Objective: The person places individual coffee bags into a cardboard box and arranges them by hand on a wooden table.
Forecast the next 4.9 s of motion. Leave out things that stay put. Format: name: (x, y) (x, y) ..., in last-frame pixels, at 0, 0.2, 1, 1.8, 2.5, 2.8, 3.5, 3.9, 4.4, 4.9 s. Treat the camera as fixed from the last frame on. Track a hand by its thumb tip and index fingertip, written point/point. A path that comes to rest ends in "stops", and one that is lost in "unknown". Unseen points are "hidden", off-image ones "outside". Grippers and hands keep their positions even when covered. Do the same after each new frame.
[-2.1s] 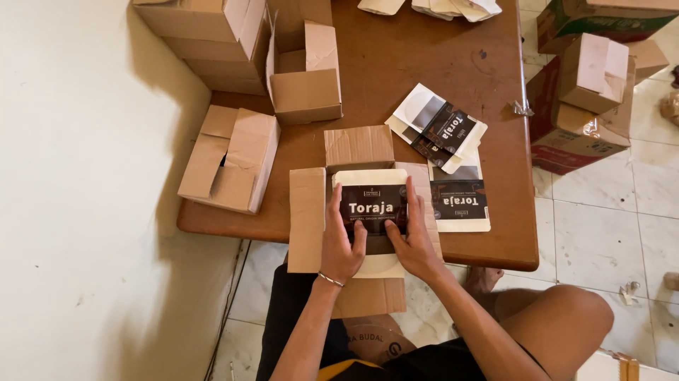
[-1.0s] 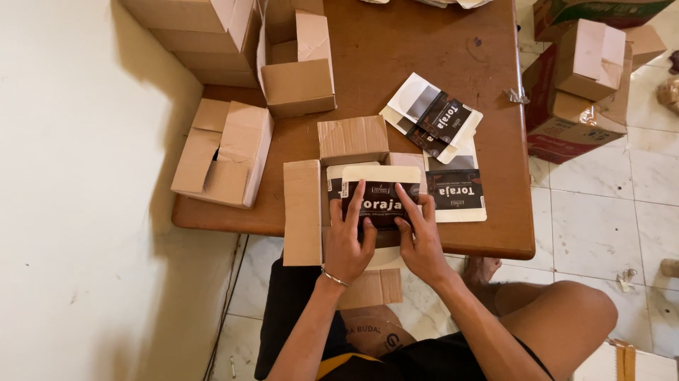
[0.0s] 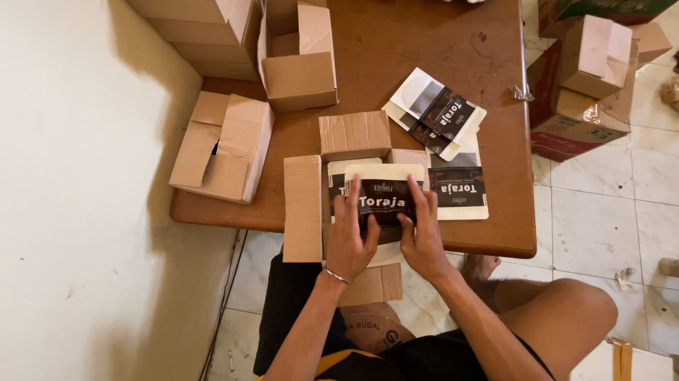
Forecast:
cream Toraja coffee bag: (384, 213) (384, 213) (384, 214) (382, 215) (380, 216) (382, 216) (381, 215) (379, 214) (394, 202) (403, 202)
left hand: (371, 217)/(359, 174) (372, 218)/(364, 175) (371, 220)/(373, 178) (369, 222)/(367, 178) (367, 221)/(376, 181) (370, 221)/(378, 180) (374, 221)/(379, 183) (372, 221)/(378, 183) (376, 222)/(364, 182) (416, 242)/(423, 209)
right hand: (401, 215)/(407, 176) (403, 214)/(398, 179) (401, 216)/(395, 182) (398, 217)/(396, 180) (397, 218)/(388, 182) (396, 219)/(391, 182) (382, 221)/(382, 184) (381, 221)/(381, 181) (361, 242)/(400, 175) (410, 219)/(406, 213)

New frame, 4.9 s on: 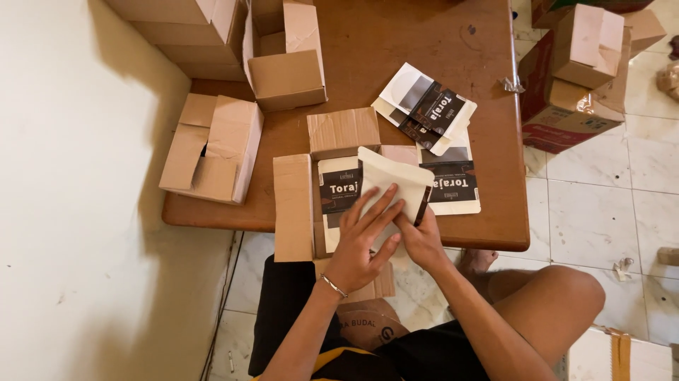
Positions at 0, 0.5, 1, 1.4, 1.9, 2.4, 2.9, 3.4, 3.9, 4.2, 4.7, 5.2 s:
cream Toraja coffee bag: (388, 197) (384, 214) (372, 214) (358, 211) (348, 207) (348, 202) stops
left hand: (400, 236)/(406, 203) (395, 229)/(367, 180) (366, 212)/(345, 176) (350, 209)/(336, 178) (339, 207)/(331, 177) (332, 206)/(314, 172) (334, 207)/(324, 175) (333, 206)/(329, 173) (332, 206)/(337, 175) stops
right hand: (397, 214)/(393, 208) (399, 194)/(396, 213) (391, 198)/(402, 173) (373, 207)/(391, 162) (367, 203)/(377, 162) (373, 195)/(379, 162) (374, 203)/(373, 165) (371, 203)/(377, 163) (370, 202)/(366, 166) (369, 203)/(370, 165) (370, 203)/(361, 169) (370, 204)/(372, 164)

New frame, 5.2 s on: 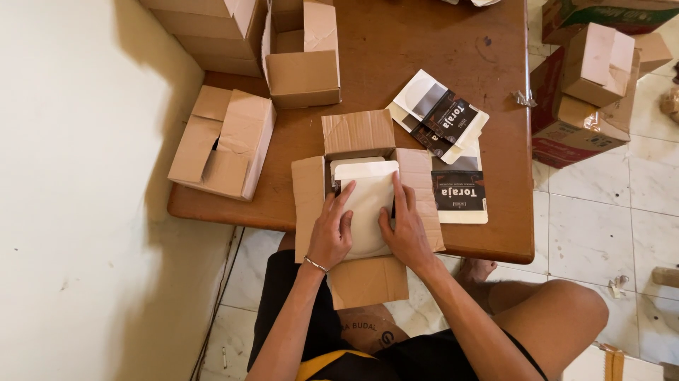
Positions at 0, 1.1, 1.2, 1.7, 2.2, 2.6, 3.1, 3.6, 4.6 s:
left hand: (348, 212)/(356, 183) (347, 212)/(357, 186) (347, 212)/(357, 187) (349, 211)/(360, 185) (349, 210)/(362, 186) (349, 211)/(362, 186) (347, 210)/(360, 182) (343, 221)/(369, 208) (342, 224)/(364, 219)
right hand: (385, 211)/(391, 172) (383, 214)/(376, 179) (382, 213)/(386, 174) (382, 213)/(382, 174) (382, 212)/(392, 171) (381, 212)/(388, 172) (381, 211)/(371, 178) (377, 212)/(373, 177) (369, 218)/(361, 179)

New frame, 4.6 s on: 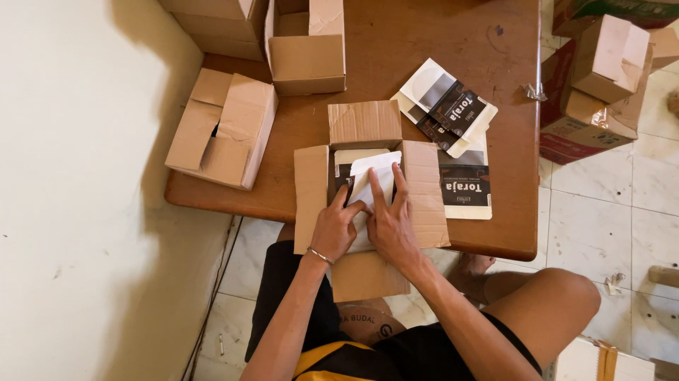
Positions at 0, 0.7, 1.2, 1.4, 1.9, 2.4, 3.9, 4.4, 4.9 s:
left hand: (346, 217)/(369, 213) (347, 218)/(368, 215) (350, 205)/(354, 170) (350, 202)/(340, 163) (352, 206)/(357, 169) (353, 206)/(366, 172) (352, 206)/(366, 172) (350, 205)/(352, 167) (349, 204)/(356, 167)
right hand: (374, 212)/(367, 172) (371, 209)/(355, 175) (382, 199)/(393, 174) (387, 201)/(390, 179) (384, 206)/(396, 168) (384, 206)/(396, 169) (381, 204)/(395, 170) (382, 205)/(395, 171) (375, 207)/(403, 173)

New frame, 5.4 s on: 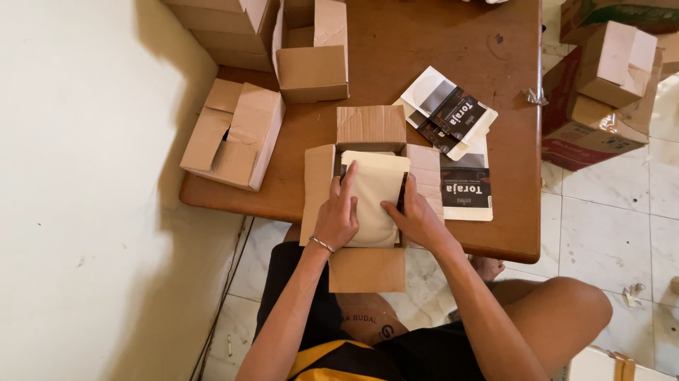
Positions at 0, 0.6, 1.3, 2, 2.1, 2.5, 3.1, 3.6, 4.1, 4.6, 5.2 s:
left hand: (351, 202)/(358, 163) (373, 197)/(381, 162) (384, 203)/(381, 165) (385, 211)/(380, 166) (386, 208)/(375, 158) (381, 204)/(377, 164) (383, 211)/(380, 163) (384, 214)/(384, 165) (385, 216)/(384, 166) stops
right hand: (378, 206)/(403, 172) (393, 198)/(408, 169) (392, 197)/(406, 170) (389, 196)/(406, 163) (386, 197)/(407, 166) (383, 194)/(395, 161) (387, 198)/(387, 171) (383, 193)/(384, 177) (385, 188)/(378, 179) stops

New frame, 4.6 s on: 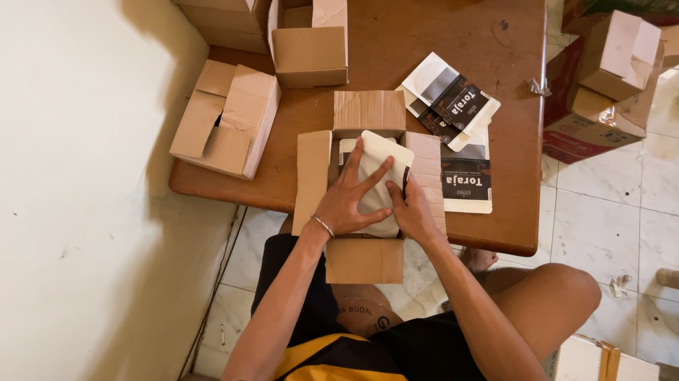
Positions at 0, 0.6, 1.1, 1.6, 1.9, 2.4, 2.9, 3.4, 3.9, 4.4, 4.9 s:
left hand: (390, 214)/(391, 161) (392, 215)/(391, 163) (394, 215)/(393, 165) (393, 224)/(396, 172) (392, 228)/(396, 175) (392, 223)/(399, 177) (377, 191)/(379, 157) (361, 181)/(362, 145) (363, 182)/(357, 141) (364, 184)/(361, 147) (365, 184)/(364, 146)
right hand: (388, 185)/(384, 170) (387, 186)/(384, 167) (387, 190)/(385, 167) (384, 190)/(391, 166) (386, 190)/(385, 166) (388, 191)/(392, 160) (393, 184)/(405, 154) (404, 189)/(415, 150) (398, 193)/(413, 151) (397, 195)/(401, 155) (399, 195)/(395, 157)

